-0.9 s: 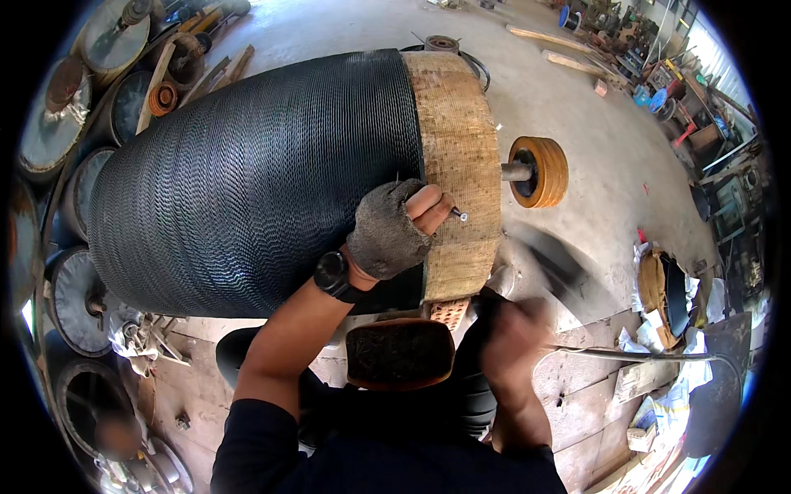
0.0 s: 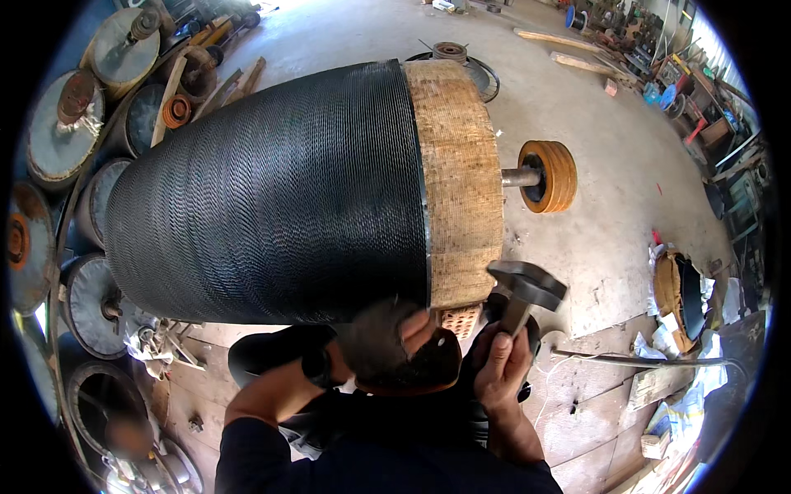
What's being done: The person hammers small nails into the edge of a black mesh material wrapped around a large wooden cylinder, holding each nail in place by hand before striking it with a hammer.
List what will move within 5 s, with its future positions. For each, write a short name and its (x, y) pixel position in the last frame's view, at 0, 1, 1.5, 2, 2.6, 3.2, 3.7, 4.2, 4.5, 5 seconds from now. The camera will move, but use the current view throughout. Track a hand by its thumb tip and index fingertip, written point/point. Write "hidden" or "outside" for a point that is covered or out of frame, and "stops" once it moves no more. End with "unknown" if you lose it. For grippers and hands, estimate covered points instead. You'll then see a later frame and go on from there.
steel hammer with wooden handle: (519, 304) (460, 226) (491, 251) (473, 254) (463, 240) (490, 248) (471, 237) (508, 255) (475, 238) (569, 300)
left hand: (418, 335)/(430, 321) (399, 374)/(399, 366) (400, 279)/(417, 256) (419, 212)/(425, 205) (426, 217)/(426, 203) (430, 225)/(417, 193) (422, 249)/(398, 226) (403, 249)/(400, 234) stops
right hand: (506, 335)/(492, 338) (461, 260)/(444, 284) (468, 294)/(473, 292) (459, 293)/(465, 291) (462, 283)/(472, 271) (474, 288)/(482, 276) (476, 280)/(479, 276) (491, 291)/(479, 298) (473, 278)/(467, 289) (500, 298)/(488, 299)

